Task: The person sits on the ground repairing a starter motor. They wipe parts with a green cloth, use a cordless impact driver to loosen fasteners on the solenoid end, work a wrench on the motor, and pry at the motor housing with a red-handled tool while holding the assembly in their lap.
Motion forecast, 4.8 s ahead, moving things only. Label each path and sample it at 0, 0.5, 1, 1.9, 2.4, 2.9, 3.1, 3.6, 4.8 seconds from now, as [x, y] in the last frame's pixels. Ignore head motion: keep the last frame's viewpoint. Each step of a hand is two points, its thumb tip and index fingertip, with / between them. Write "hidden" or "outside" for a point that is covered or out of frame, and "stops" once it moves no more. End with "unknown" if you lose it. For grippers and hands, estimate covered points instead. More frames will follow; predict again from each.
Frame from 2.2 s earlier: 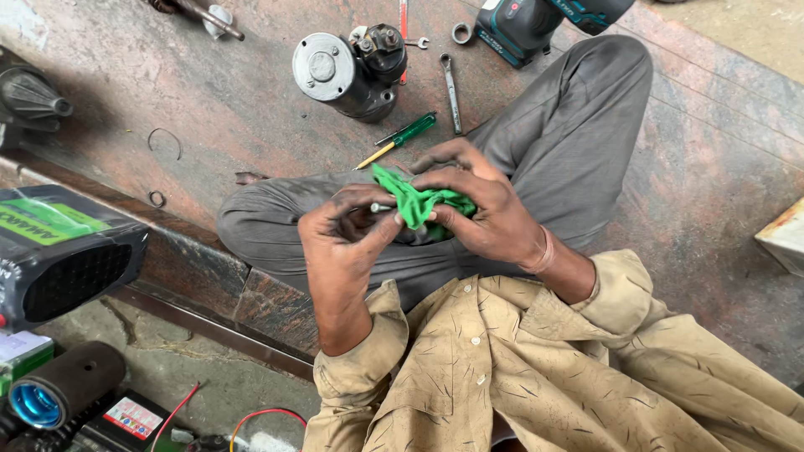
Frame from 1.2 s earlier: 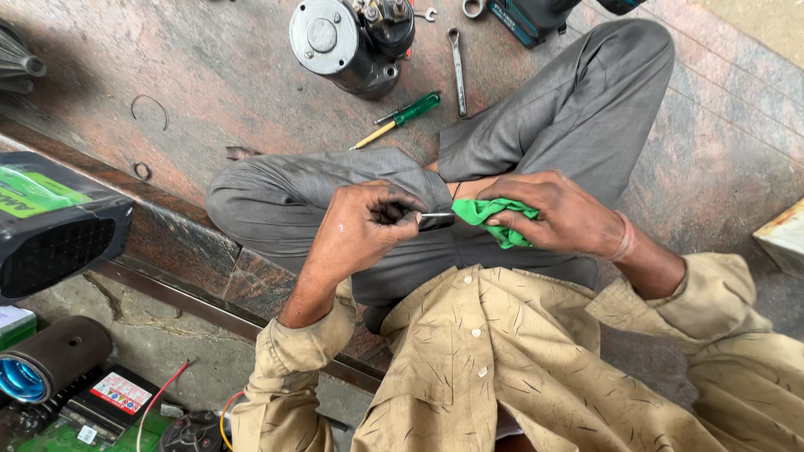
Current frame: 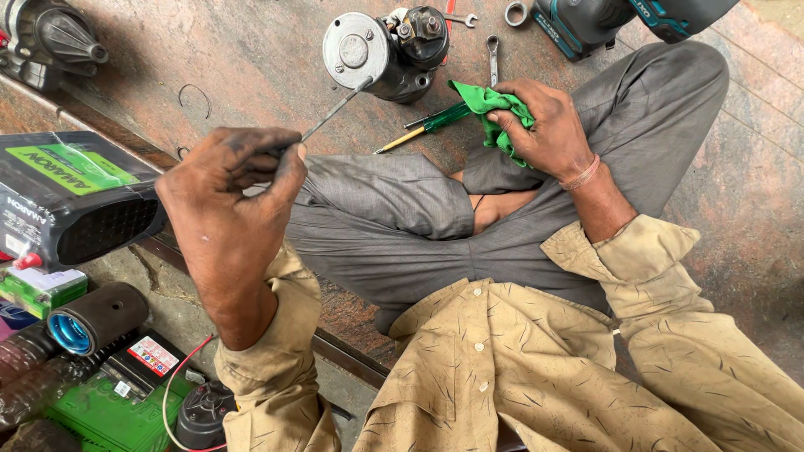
green cloth: [498, 116] [493, 119] [487, 120] [518, 118] [504, 73] stops
left hand: [298, 146]/[288, 124] [360, 78]/[361, 53] [390, 79]/[372, 58] [405, 100]/[401, 74] [420, 120]/[418, 94] [417, 111]/[415, 83] [422, 103]/[404, 73] [393, 100]/[367, 54] [364, 114]/[343, 102]
right hand: [491, 117]/[497, 90] [488, 119]/[495, 93] [481, 123]/[486, 99] [495, 74]/[498, 52] outside [505, 40]/[506, 32] [507, 128]/[504, 114] [460, 148]/[447, 117] [433, 136]/[420, 123]

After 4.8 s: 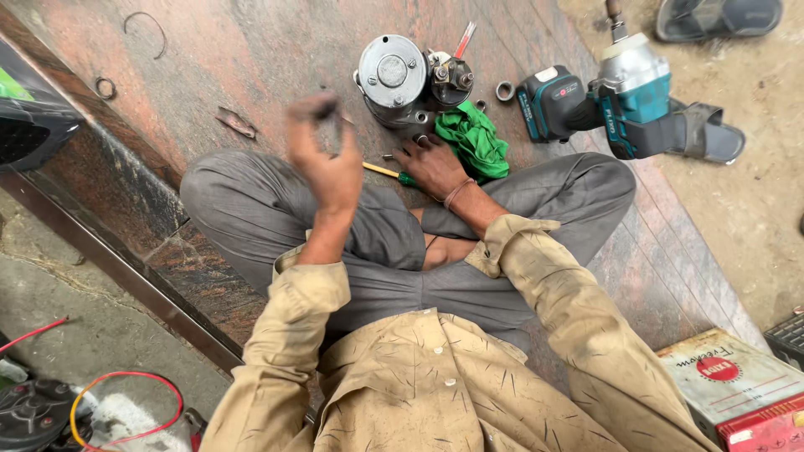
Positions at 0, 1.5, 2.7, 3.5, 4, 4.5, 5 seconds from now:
green cloth: [474, 138] [411, 158] [450, 130] [451, 133] [447, 133] [441, 134] [453, 156]
long steel through bolt: [392, 156] [354, 157] [331, 40] [386, 37] hidden hidden hidden
left hand: [355, 125]/[338, 105] [380, 163]/[372, 150] [284, 52]/[276, 33] [369, 17]/outside [380, 42]/[398, 4] [380, 43]/[389, 36] [380, 43]/[384, 39]
right hand: [402, 166]/[393, 150] [426, 183]/[407, 143] [449, 147]/[453, 118] [446, 148]/[451, 119] [442, 151]/[446, 119] [439, 154]/[442, 124] [505, 143]/[520, 142]

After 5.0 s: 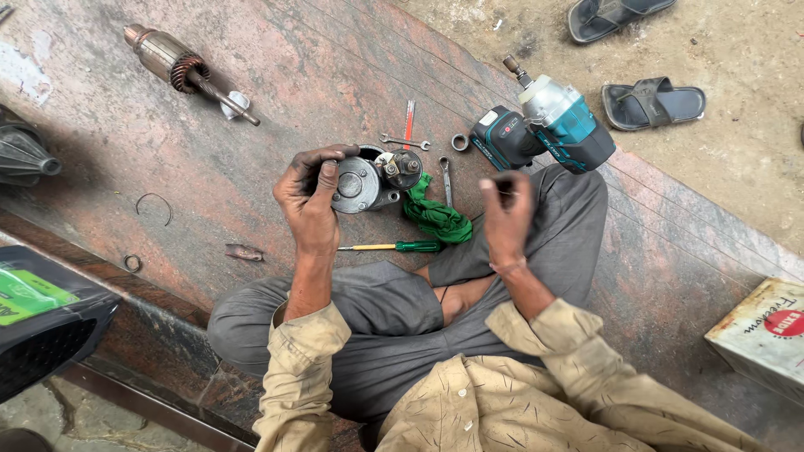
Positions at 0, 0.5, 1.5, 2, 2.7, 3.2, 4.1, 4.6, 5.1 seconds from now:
left hand: [336, 160]/[338, 156] [345, 163]/[328, 157] [352, 161]/[339, 151] [350, 163]/[336, 152] [347, 163]/[337, 156] [345, 166]/[332, 159] [343, 169]/[331, 157] [351, 167]/[336, 138] [387, 220]/[373, 201]
right hand: [478, 185]/[491, 179] [506, 126]/[531, 101] [515, 114]/[551, 92] [515, 115]/[552, 93] [515, 116]/[547, 94] [515, 117]/[548, 96] [519, 120]/[555, 98] [529, 128]/[562, 106] [532, 128]/[563, 104]

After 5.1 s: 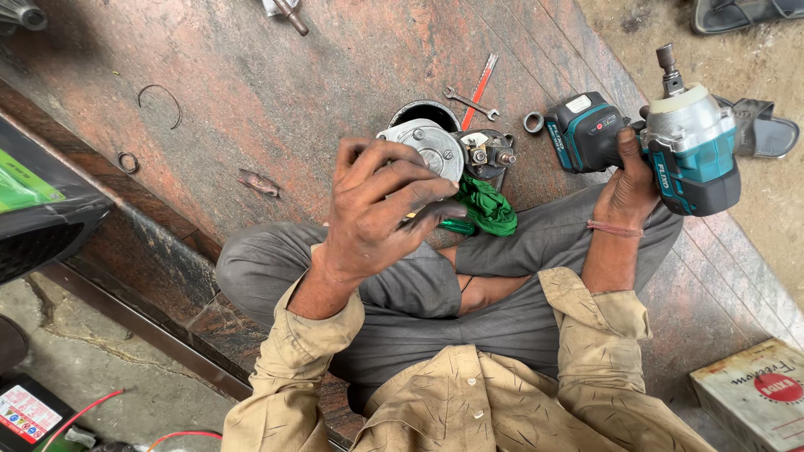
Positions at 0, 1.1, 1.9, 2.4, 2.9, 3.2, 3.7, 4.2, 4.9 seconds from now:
teal cordless impact driver: [668, 148] [665, 150] [718, 148] [683, 185] [643, 166] [595, 156] [591, 140] [617, 114] [624, 113]
left hand: [452, 212]/[447, 191] [426, 201]/[442, 200] [445, 193]/[453, 170] [450, 184]/[460, 164] [454, 190]/[455, 174] [449, 187]/[449, 169] [455, 192]/[455, 177] [459, 189]/[460, 176] [459, 187]/[461, 168]
right hand: [622, 130]/[669, 110] [618, 133]/[658, 116] [664, 131]/[701, 107] [596, 225]/[627, 150] [585, 242]/[577, 173] [550, 234]/[542, 160] [565, 226]/[541, 167] [605, 195]/[594, 126] [650, 182]/[589, 115]

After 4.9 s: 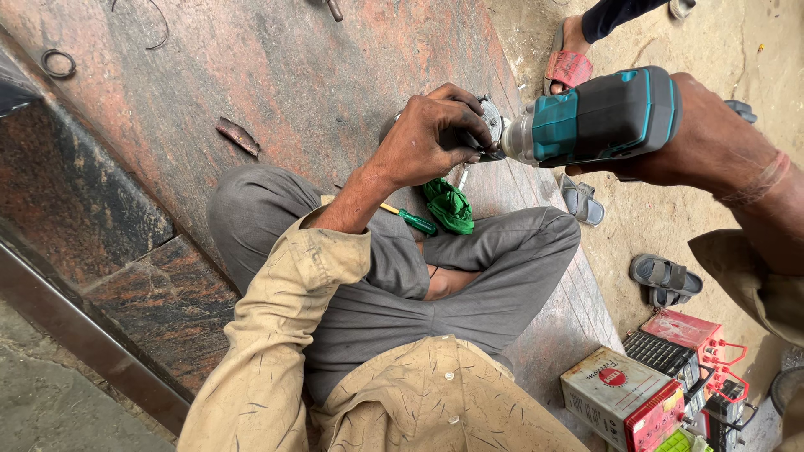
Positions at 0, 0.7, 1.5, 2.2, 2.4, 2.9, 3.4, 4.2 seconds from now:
right hand: [605, 169]/[578, 120] [588, 177]/[583, 131] [597, 169]/[575, 123] [588, 171]/[574, 121] [590, 170]/[575, 127] [577, 177]/[567, 130] [576, 176]/[568, 129] [579, 187]/[566, 140]

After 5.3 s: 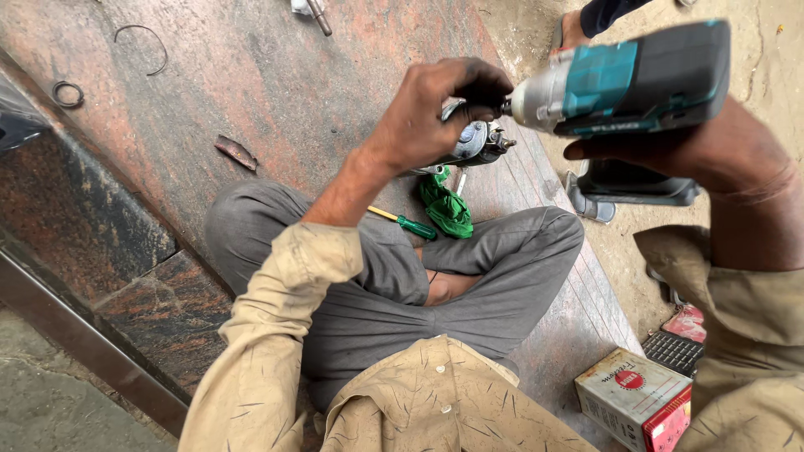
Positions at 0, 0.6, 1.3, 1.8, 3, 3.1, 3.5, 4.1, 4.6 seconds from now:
teal cordless impact driver: [624, 94] [586, 66] [587, 64] [589, 63] [588, 61] [587, 61] [585, 61] stops
left hand: [490, 114]/[504, 84] [474, 102]/[488, 75] [477, 99]/[490, 74] [478, 101]/[489, 78] [477, 93]/[488, 77] stops
right hand: [584, 159]/[577, 89] [553, 140]/[546, 61] [559, 129]/[555, 76] [587, 101]/[562, 64] [579, 121]/[564, 67] [582, 117]/[563, 63] [585, 120]/[557, 66] [602, 112]/[567, 68] [586, 110]/[558, 69]

